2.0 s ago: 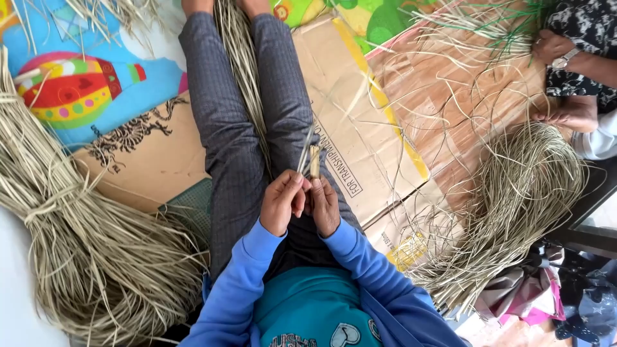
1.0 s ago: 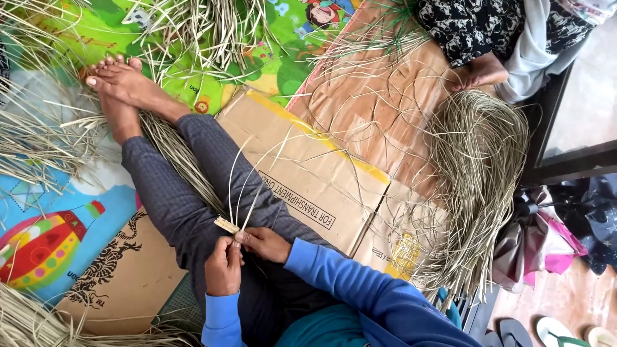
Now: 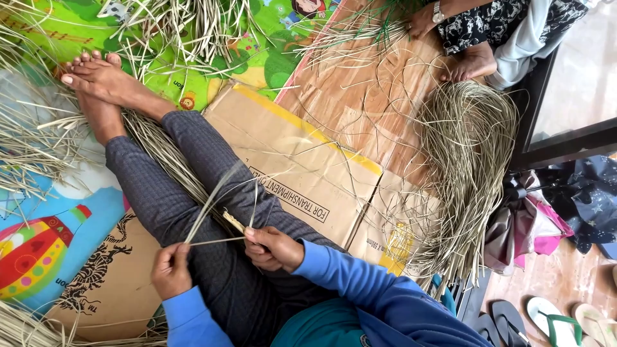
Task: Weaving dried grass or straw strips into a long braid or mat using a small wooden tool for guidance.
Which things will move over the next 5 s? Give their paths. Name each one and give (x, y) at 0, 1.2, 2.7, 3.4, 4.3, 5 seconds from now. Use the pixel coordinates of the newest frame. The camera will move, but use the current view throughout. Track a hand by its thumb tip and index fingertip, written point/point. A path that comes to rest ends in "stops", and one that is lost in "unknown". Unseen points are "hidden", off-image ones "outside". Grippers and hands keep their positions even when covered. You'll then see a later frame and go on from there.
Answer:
small flat wooden stick: (237, 225) (253, 209) (253, 213) (271, 211) (256, 219) (265, 210)
small bunch of dried grass strips: (220, 204) (285, 207) (289, 214) (274, 224) (272, 220) (280, 209)
left hand: (186, 246)/(184, 246) (244, 231)/(244, 231) (256, 230)/(256, 229) (229, 236)/(232, 241) (235, 239)/(245, 251) (240, 234)/(248, 244)
right hand: (250, 228)/(263, 249) (261, 217)/(262, 233) (260, 218)/(264, 238) (280, 214)/(294, 231) (263, 225)/(262, 242) (272, 210)/(266, 234)

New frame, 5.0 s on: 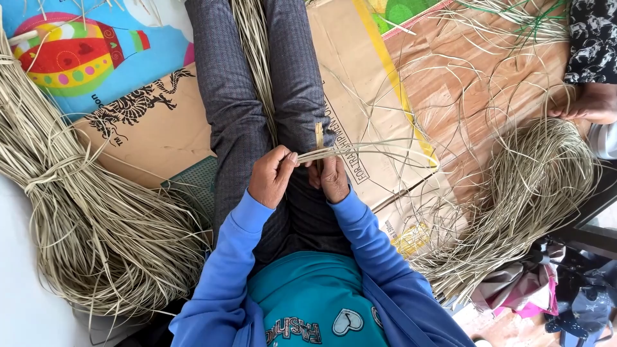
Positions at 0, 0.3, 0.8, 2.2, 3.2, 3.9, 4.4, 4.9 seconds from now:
small flat wooden stick: (320, 143) (321, 143) (298, 152) (303, 150) (360, 137) (311, 145) (306, 148) (305, 150)
small bunch of dried grass strips: (339, 150) (339, 154) (323, 172) (348, 153) (323, 143) (348, 149) (340, 140) (341, 141)
left hand: (293, 153)/(293, 167) (296, 157)/(296, 169) (302, 163)/(294, 170) (299, 156)/(300, 172) (263, 150)/(268, 160) (305, 157)/(299, 167) (300, 157)/(302, 172) (298, 159)/(301, 171)
right hand: (329, 146)/(307, 165) (326, 148)/(313, 167) (312, 156)/(314, 188) (307, 157)/(299, 174) (368, 140)/(350, 157) (313, 156)/(303, 173) (311, 159)/(301, 173) (314, 159)/(304, 178)

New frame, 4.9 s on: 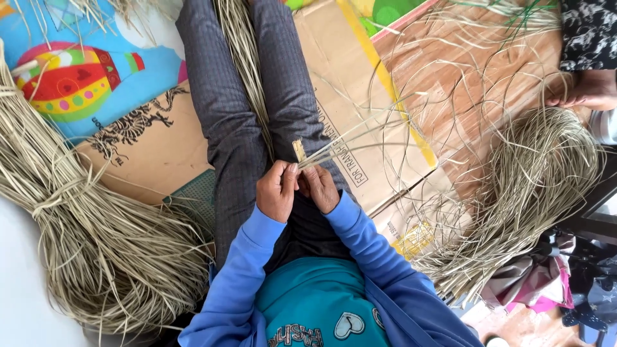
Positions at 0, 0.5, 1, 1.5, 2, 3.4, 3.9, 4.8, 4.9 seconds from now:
small flat wooden stick: (301, 155) (299, 139) (295, 149) (334, 157) (313, 142) (333, 151) (368, 146) (298, 155) (313, 143)
small bunch of dried grass strips: (335, 145) (325, 134) (334, 162) (296, 161) (289, 118) (301, 154) (273, 115) (291, 174) (294, 167)
left hand: (293, 164)/(297, 176) (296, 159)/(298, 160) (296, 167)/(295, 169) (228, 154)/(234, 150) (276, 159)/(279, 155) (276, 157)/(275, 161) (244, 146)/(248, 153) (285, 175)/(278, 182) (272, 176)/(266, 185)
right hand: (311, 163)/(302, 183) (307, 149)/(299, 163) (303, 162)/(308, 180) (340, 161)/(342, 188) (311, 158)/(305, 168) (341, 160)/(344, 183) (358, 157)/(369, 164) (281, 154)/(298, 169) (299, 142)/(318, 152)

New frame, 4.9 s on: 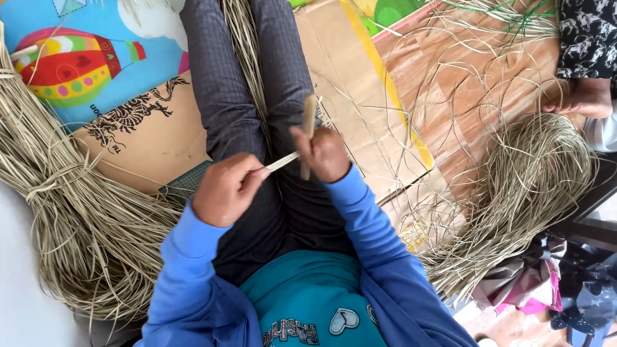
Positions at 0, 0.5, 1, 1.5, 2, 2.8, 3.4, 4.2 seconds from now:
small flat wooden stick: (308, 137) (467, 118) (325, 157) (316, 134) (335, 134) (352, 158) (328, 152) (321, 149)
small bunch of dried grass strips: (287, 160) (283, 144) (289, 162) (275, 165) (270, 158) (304, 156) (300, 165) (300, 169)
left hand: (265, 169)/(259, 178) (156, 187)/(157, 189) (273, 167)/(274, 174) (224, 185)/(223, 195) (151, 179)/(141, 144) (293, 164)/(292, 167) (297, 173)/(297, 172) (297, 170)/(298, 171)
right hand: (293, 136)/(313, 146) (468, 100)/(512, 105) (317, 146)/(290, 149) (306, 132)/(316, 132) (325, 127)/(336, 145) (328, 154)/(324, 151) (311, 154)/(319, 161) (302, 151)/(321, 170)

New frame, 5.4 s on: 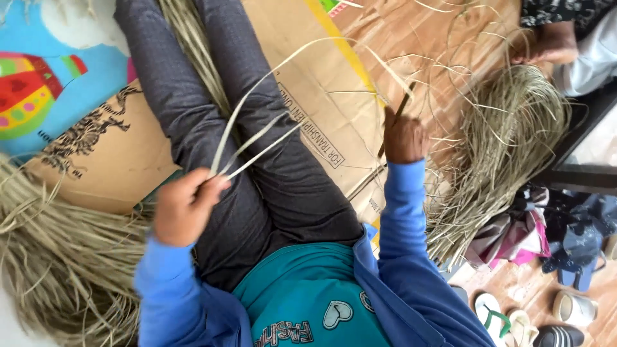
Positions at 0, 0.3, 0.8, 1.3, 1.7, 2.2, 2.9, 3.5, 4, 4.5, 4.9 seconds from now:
small flat wooden stick: (396, 120) (322, 153) (305, 120) (363, 102) (340, 154) (294, 129) (369, 96) (308, 117) (369, 114) (281, 138) (326, 103)
small bunch of dried grass strips: (255, 137) (288, 169) (288, 173) (290, 174) (292, 168) (294, 188) (280, 180) (289, 187) (275, 169) (278, 187) (278, 190)
left hand: (223, 180)/(224, 189) (282, 176)/(274, 192) (284, 192)/(265, 214) (236, 226)/(237, 236) (278, 180)/(272, 197) (293, 200)/(270, 223) (246, 216)/(232, 235) (261, 214)/(243, 245) (250, 203)/(244, 224) (274, 204)/(262, 221) (242, 253)/(227, 265)
right hand: (387, 110)/(397, 128) (304, 148)/(294, 156) (291, 121)/(312, 141) (355, 98)/(360, 118) (326, 149)/(322, 176) (281, 132)/(302, 149) (359, 85)/(357, 98) (294, 116)/(313, 133) (360, 103)/(349, 112) (267, 143)/(291, 157) (319, 100)/(328, 118)

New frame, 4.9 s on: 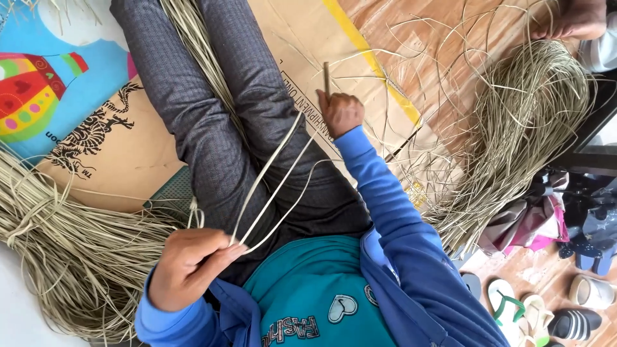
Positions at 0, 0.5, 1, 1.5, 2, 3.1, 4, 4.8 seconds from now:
small flat wooden stick: (328, 92) (279, 171) (330, 93) (329, 139) (310, 91) (276, 155) (347, 112) (334, 96)
small bunch of dried grass strips: (280, 183) (290, 140) (291, 169) (287, 170) (298, 191) (258, 158) stops
left hand: (242, 249)/(227, 261) (267, 204)/(260, 209) (254, 241)/(244, 250) (263, 220)/(261, 219) (261, 247)/(260, 252) (260, 175)/(254, 187) (237, 193)/(233, 209) (196, 221)/(204, 233)
right hand: (320, 89)/(330, 107) (259, 184)/(281, 188) (323, 90)/(332, 110) (310, 135)/(296, 142) (302, 92)/(313, 110) (261, 154)/(273, 171) (343, 103)/(322, 121) (322, 96)/(337, 108)

